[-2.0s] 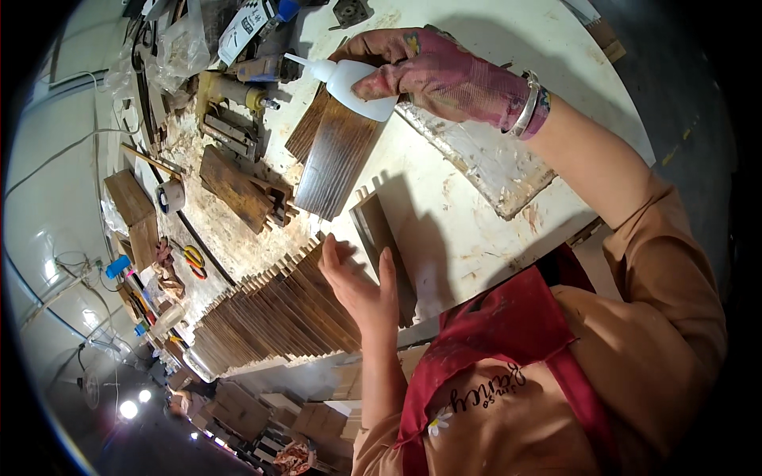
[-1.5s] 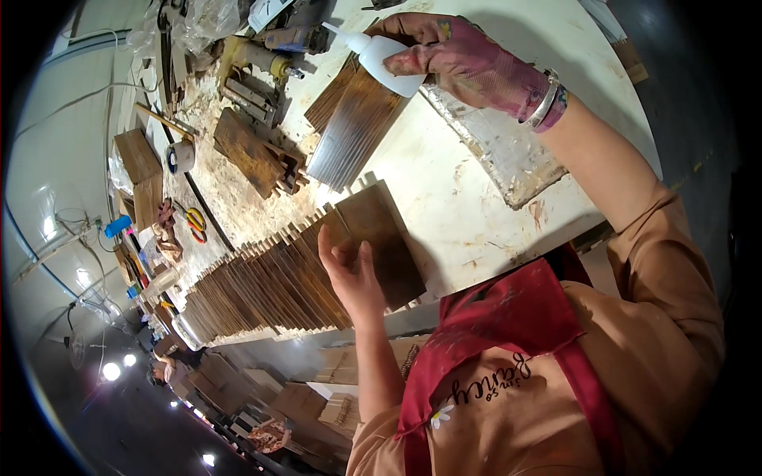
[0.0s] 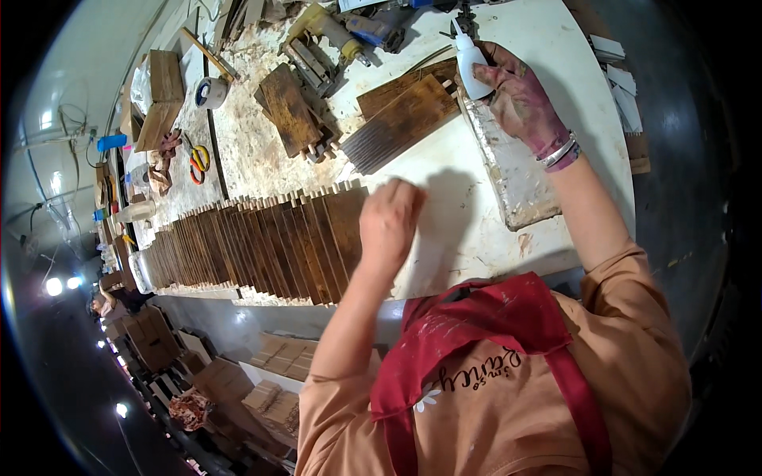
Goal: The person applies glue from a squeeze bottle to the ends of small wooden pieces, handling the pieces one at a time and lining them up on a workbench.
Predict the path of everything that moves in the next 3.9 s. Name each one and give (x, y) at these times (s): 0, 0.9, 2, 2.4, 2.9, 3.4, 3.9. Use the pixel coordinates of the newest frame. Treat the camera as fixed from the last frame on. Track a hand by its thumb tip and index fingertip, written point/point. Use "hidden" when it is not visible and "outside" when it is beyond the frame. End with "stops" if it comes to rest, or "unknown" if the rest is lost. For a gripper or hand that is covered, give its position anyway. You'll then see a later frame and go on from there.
white squeeze glue bottle: (472, 67) (450, 89) (426, 110) (417, 130) (417, 158) (411, 163) (409, 166)
dark wooden slat with dowels: (400, 124) (402, 199) (403, 200) (412, 209) stops
left hand: (421, 194)/(410, 194) (402, 228)/(384, 198) (398, 200)/(390, 178) (417, 219)/(403, 202) (396, 228)/(400, 223) stops
right hand: (478, 70)/(465, 48) (452, 88)/(436, 69) (432, 117)/(409, 112) (424, 136)/(407, 132) (420, 160)/(407, 158) (413, 161)/(402, 159) (413, 162)/(400, 159)

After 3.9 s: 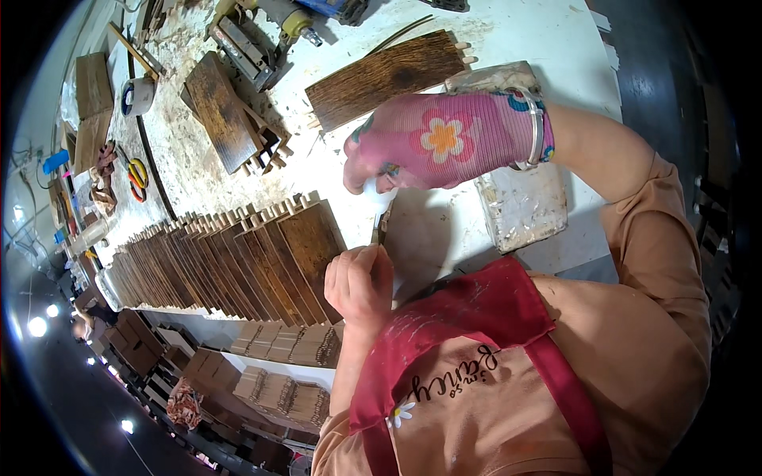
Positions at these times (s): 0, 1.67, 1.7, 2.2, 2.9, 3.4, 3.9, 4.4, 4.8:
white squeeze glue bottle: (380, 193) (383, 178) (384, 178) (387, 180) (386, 148) (390, 115) (397, 74) (396, 74) (396, 82)
left hand: (371, 246)/(372, 250) (372, 242)/(354, 237) (372, 241)/(354, 237) (372, 231)/(357, 233) (368, 232)/(352, 235) (386, 251)/(371, 240) (384, 266)/(375, 253) (383, 266)/(374, 244) (383, 266)/(371, 245)
right hand: (384, 187)/(367, 182) (396, 176)/(375, 162) (396, 175)/(375, 162) (392, 175)/(377, 165) (386, 154)/(368, 146) (403, 115)/(368, 91) (425, 82)/(381, 50) (439, 74)/(381, 44) (423, 84)/(380, 55)

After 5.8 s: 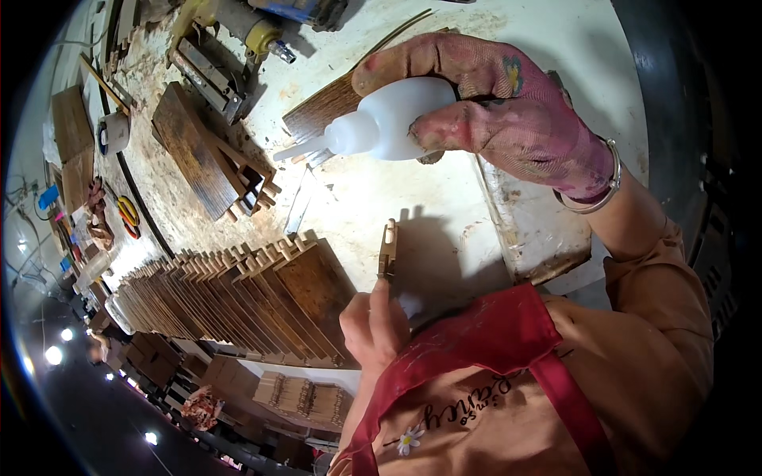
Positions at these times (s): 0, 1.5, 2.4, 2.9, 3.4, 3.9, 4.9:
white squeeze glue bottle: (393, 120) (390, 125) (387, 127) (375, 126) (375, 132) (353, 127) (359, 135)
dark wooden slat with dowels: (387, 269) (383, 262) (386, 269) (382, 277) (381, 286) (381, 288) (391, 292)
left hand: (385, 300)/(378, 279) (381, 300)/(374, 259) (383, 300)/(374, 253) (387, 304)/(371, 254) (379, 302)/(362, 252) (376, 296)/(349, 246) (363, 257)/(341, 228)
right hand: (440, 137)/(367, 67) (414, 146)/(360, 95) (406, 149)/(356, 101) (386, 141)/(347, 101) (382, 148)/(332, 105) (361, 151)/(322, 111) (365, 158)/(326, 114)

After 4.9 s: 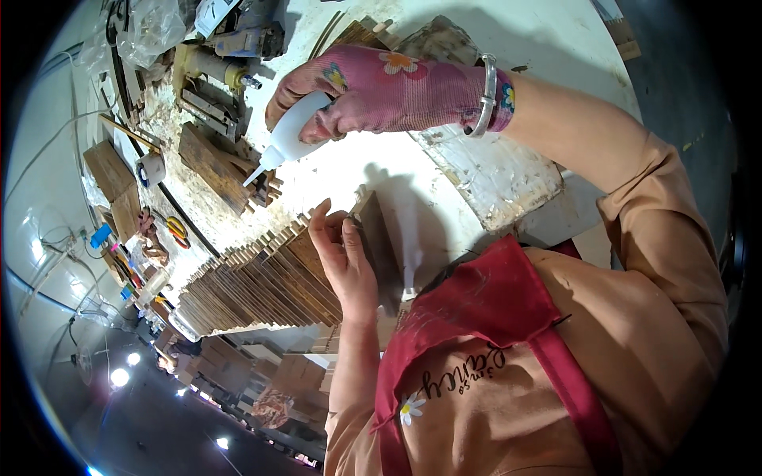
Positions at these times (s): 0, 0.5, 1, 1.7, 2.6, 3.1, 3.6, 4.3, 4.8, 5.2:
white squeeze glue bottle: (296, 129) (295, 113) (299, 111) (305, 110) (311, 107) (300, 118) (296, 124) (308, 113) (306, 98) (306, 87)
dark wooden slat with dowels: (379, 250) (384, 250) (385, 249) (383, 249) (382, 244) (383, 246) (375, 234) (379, 241) (390, 245) (388, 244)
left hand: (348, 222)/(328, 201) (350, 220)/(321, 200) (352, 219)/(328, 201) (361, 213)/(333, 196) (366, 209)/(339, 193) (356, 221)/(330, 202) (362, 228)/(331, 208) (362, 216)/(340, 202) (359, 199)/(337, 186) (355, 194)/(338, 182)
right hand: (301, 144)/(273, 122) (298, 123)/(268, 103) (305, 121)/(274, 98) (311, 114)/(282, 98) (324, 107)/(292, 86) (311, 128)/(279, 109) (291, 126)/(290, 100) (320, 125)/(288, 99) (306, 104)/(281, 83) (309, 93)/(284, 73)

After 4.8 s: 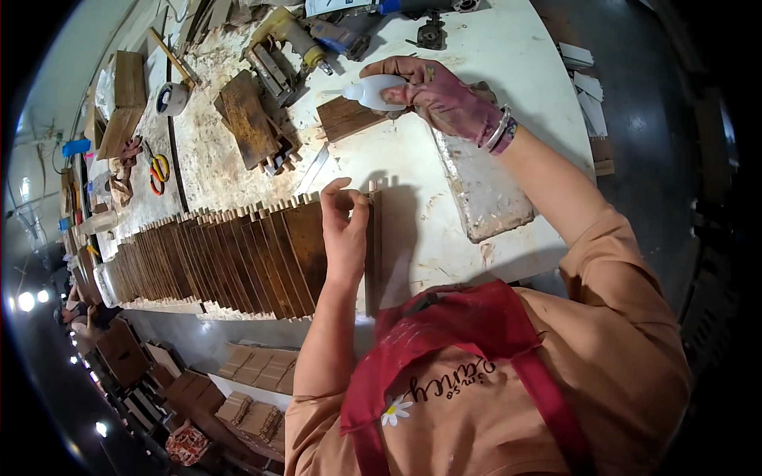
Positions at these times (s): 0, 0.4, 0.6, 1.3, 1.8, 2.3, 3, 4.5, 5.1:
white squeeze glue bottle: (377, 93) (377, 88) (375, 88) (369, 92) (366, 95) (377, 85) (517, 83) (443, 82) (436, 86)
dark wooden slat with dowels: (374, 248) (371, 246) (371, 249) (367, 250) (369, 251) (363, 248) (420, 47) (433, 46) (433, 46)
dark wooden slat with dowels: (354, 115) (354, 115) (354, 115) (354, 115) (354, 115) (354, 115) (354, 115) (346, 201) (372, 222)
left hand: (362, 198)/(348, 181) (362, 192)/(350, 178) (359, 193)/(347, 177) (352, 195)/(343, 176) (357, 224)/(336, 202) (348, 244)/(332, 217) (408, 35)/(419, 20) (346, 252)/(333, 220) (379, 210)/(358, 170)
right hand: (381, 95)/(362, 75) (381, 91)/(364, 71) (377, 92)/(361, 72) (378, 101)/(355, 76) (374, 100)/(354, 77) (382, 87)/(362, 68) (533, 90)/(515, 66) (466, 85)/(440, 64) (447, 89)/(429, 66)

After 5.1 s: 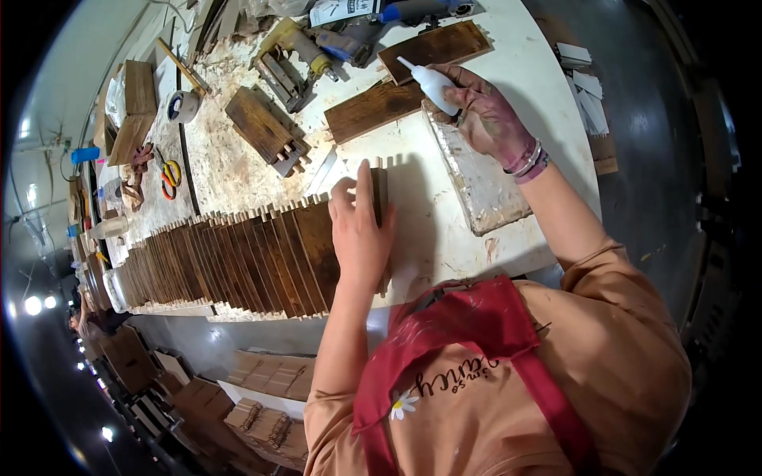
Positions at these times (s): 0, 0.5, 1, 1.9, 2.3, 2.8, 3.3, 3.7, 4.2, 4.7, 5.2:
white squeeze glue bottle: (436, 88) (412, 120) (400, 150) (390, 169) (381, 172) (380, 175) (381, 165) (377, 167) (379, 158) (378, 162) (374, 166)
left hand: (386, 208)/(365, 170) (374, 213)/(361, 193) (366, 234)/(360, 229) (375, 237)/(368, 230) (373, 235)/(365, 229) (366, 229)/(363, 225) (362, 224)/(359, 219) (362, 224)/(363, 214) (368, 224)/(371, 211) (369, 217)/(369, 206) (367, 216)/(367, 205)
right hand: (446, 90)/(428, 70) (418, 125)/(399, 109) (404, 155)/(389, 154) (393, 167)/(381, 166) (379, 169)/(369, 167) (378, 167)/(365, 169) (376, 160)/(365, 159) (375, 160)/(364, 161) (375, 152)/(365, 154) (376, 156)/(365, 158) (373, 157)/(375, 149)

